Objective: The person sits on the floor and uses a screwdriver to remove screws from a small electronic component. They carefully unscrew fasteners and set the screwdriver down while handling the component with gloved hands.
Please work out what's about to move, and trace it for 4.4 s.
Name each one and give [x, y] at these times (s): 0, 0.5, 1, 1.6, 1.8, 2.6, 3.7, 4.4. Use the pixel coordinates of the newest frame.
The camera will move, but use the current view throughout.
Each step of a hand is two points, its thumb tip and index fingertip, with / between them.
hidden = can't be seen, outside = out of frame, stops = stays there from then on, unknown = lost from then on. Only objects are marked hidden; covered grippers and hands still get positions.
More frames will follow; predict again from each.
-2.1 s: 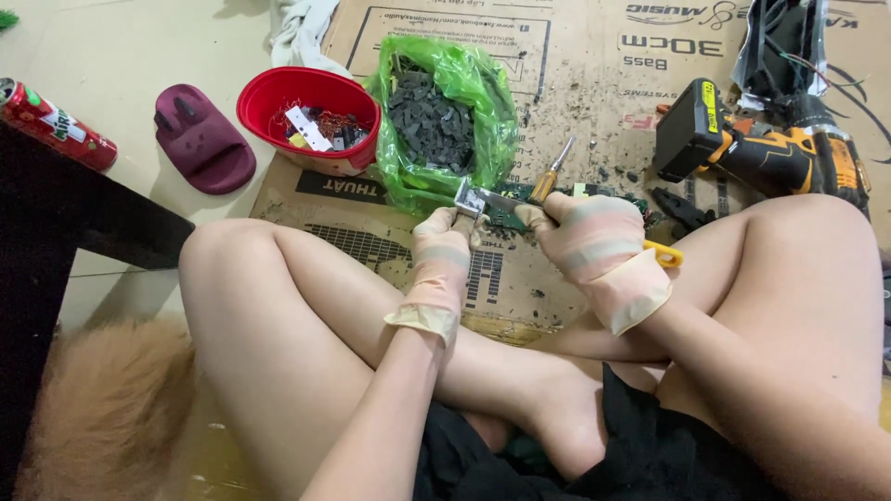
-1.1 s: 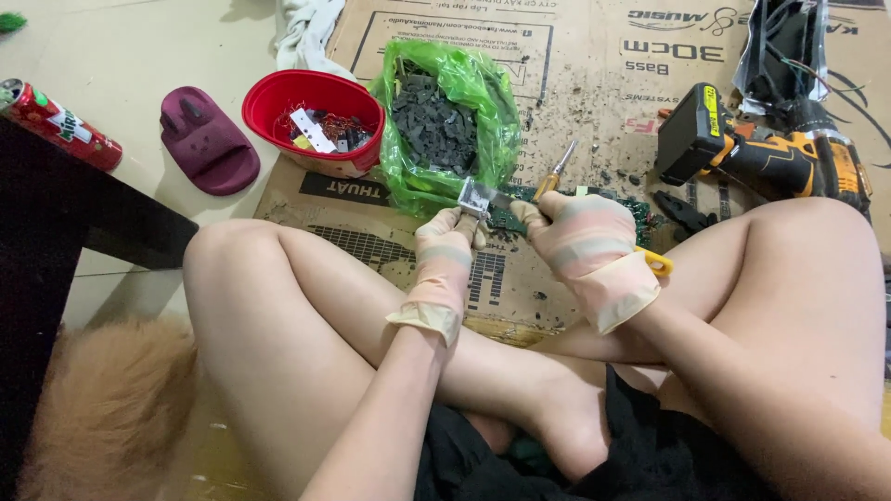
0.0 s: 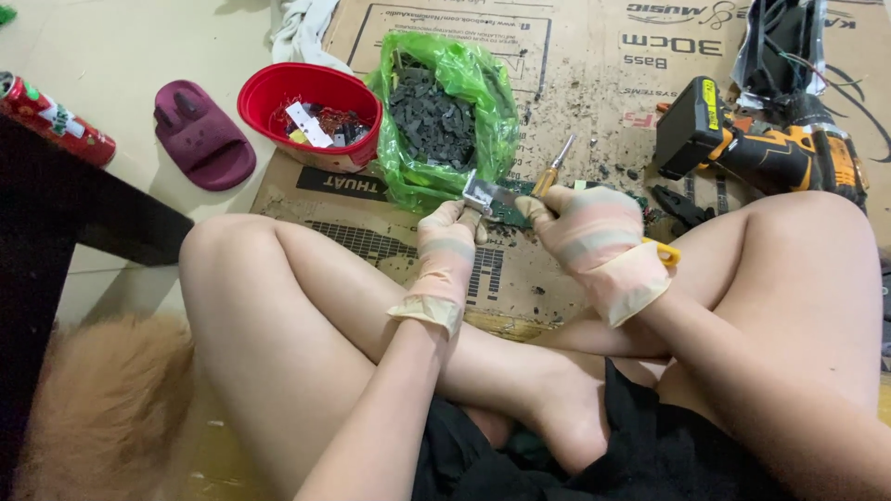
left hand: [479, 209]/[485, 211] [475, 208]/[485, 208] [475, 207]/[483, 209] [488, 205]/[498, 198] [487, 205]/[498, 204] [485, 204]/[493, 210] [484, 202]/[493, 206] [485, 200]/[493, 199]
right hand: [518, 200]/[543, 213] [516, 213]/[541, 230] [511, 215]/[541, 228] [520, 211]/[551, 241] [525, 208]/[557, 238] [520, 211]/[553, 219] [513, 209]/[549, 224] [501, 209]/[527, 215]

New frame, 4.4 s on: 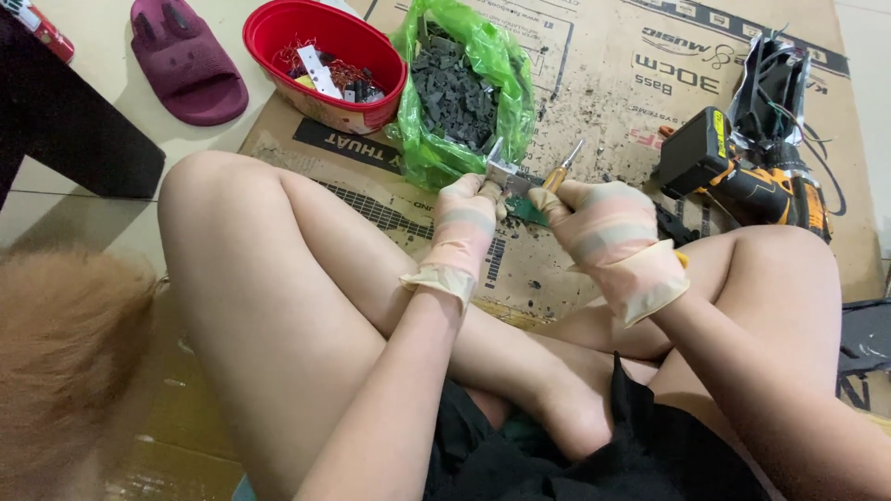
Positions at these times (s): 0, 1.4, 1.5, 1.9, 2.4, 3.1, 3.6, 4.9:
small silver metal heatsink bracket: [498, 167] [498, 171] [498, 172] [510, 176] [495, 169] [489, 178] [488, 177] [478, 169]
knife with yellow handle: [526, 188] [550, 167] [565, 141] [533, 192] [563, 180] [510, 188] [575, 143] [502, 187]
left hand: [499, 183]/[508, 183] [498, 183]/[506, 188] [497, 186]/[505, 189] [500, 193]/[506, 194] [493, 183]/[499, 184] [482, 191]/[481, 191] [482, 191]/[484, 197] [477, 181]/[485, 186]
right hand: [528, 193]/[547, 204] [558, 172]/[570, 203] [569, 142]/[570, 187] [528, 178]/[519, 206] [570, 167]/[544, 182] [504, 204]/[508, 195] [576, 130]/[557, 150] [509, 193]/[524, 213]

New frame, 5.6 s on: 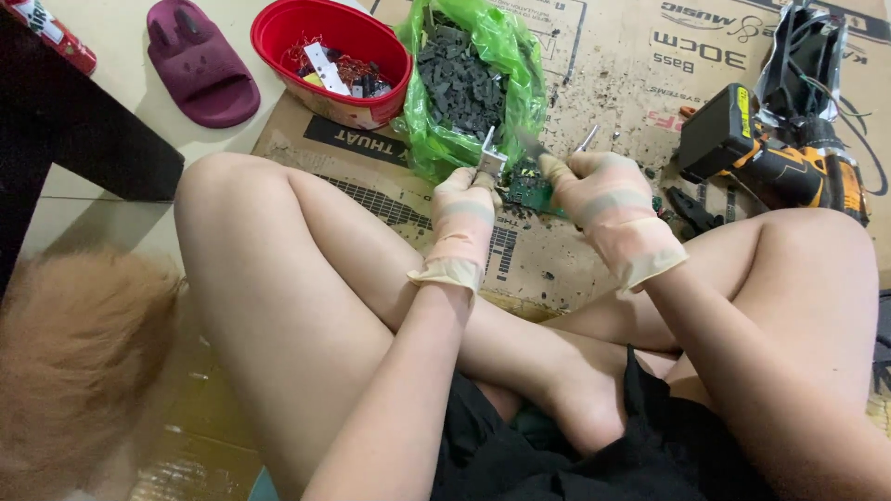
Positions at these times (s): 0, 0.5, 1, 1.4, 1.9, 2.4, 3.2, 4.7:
knife with yellow handle: [537, 153] [523, 173] [513, 181] [524, 168] [514, 177] [515, 177] [535, 155] [516, 183]
right hand: [538, 157]/[545, 189] [528, 185]/[541, 212] [519, 188]/[537, 211] [521, 174]/[532, 203] [521, 192]/[534, 224] [517, 187]/[532, 212] [542, 165]/[543, 199] [519, 197]/[534, 224]

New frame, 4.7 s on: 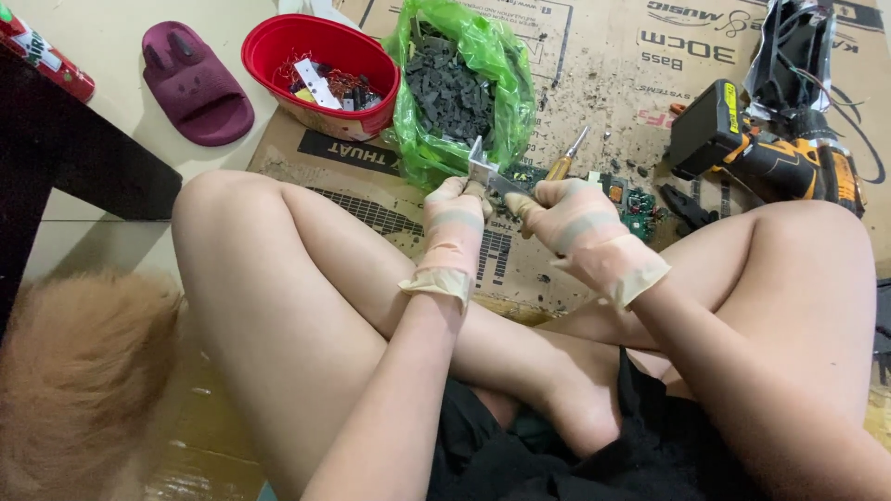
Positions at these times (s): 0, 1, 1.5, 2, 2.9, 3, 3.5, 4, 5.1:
knife with yellow handle: [507, 188] [520, 169] [521, 170] [508, 184] [512, 181] [520, 170] [514, 180] stops
right hand: [510, 201]/[527, 227] [515, 179]/[525, 206] [520, 180]/[531, 211] [517, 199]/[532, 227] [514, 195]/[527, 224] [522, 183]/[532, 213] [516, 194]/[530, 226] stops

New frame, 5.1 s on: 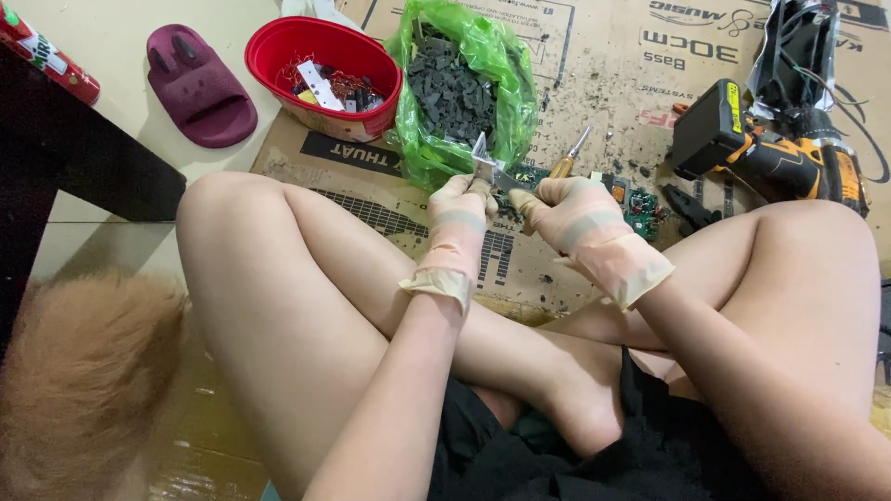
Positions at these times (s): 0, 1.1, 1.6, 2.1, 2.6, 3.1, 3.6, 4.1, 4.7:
knife with yellow handle: [511, 185] [520, 172] [522, 170] [510, 183] [523, 167] [514, 179] stops
right hand: [512, 197]/[530, 229] [520, 183]/[529, 210] [521, 178]/[534, 212] [516, 195]/[531, 225] [522, 178]/[535, 213] [513, 190]/[526, 219] stops

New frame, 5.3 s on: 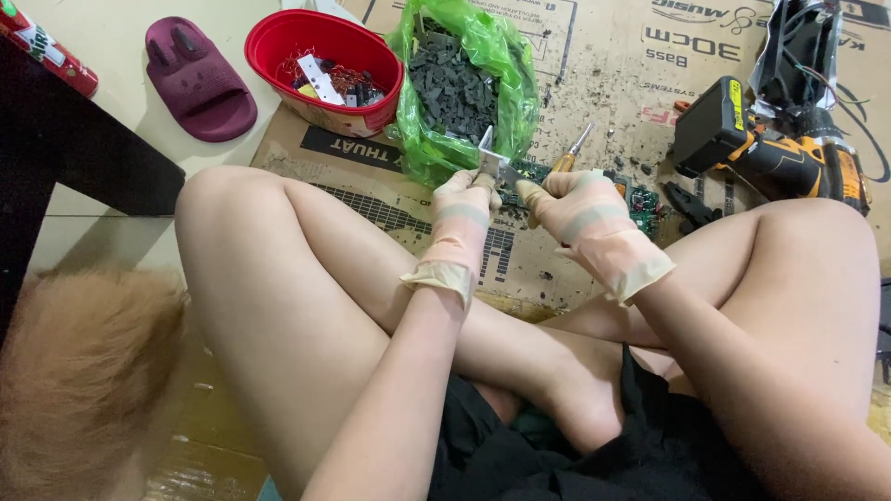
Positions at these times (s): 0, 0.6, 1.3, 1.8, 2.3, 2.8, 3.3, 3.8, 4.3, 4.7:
knife with yellow handle: [515, 177] [515, 177] [523, 168] [531, 162] [514, 180] [513, 182] [531, 159] [521, 174] [514, 181] [525, 168]
right hand: [518, 186]/[532, 219] [515, 183]/[532, 215] [525, 176]/[533, 205] [530, 165]/[538, 203] [524, 189]/[537, 222] [517, 187]/[533, 223] [538, 161]/[540, 202] [526, 179]/[537, 217] [524, 184]/[536, 222] [532, 173]/[538, 212]

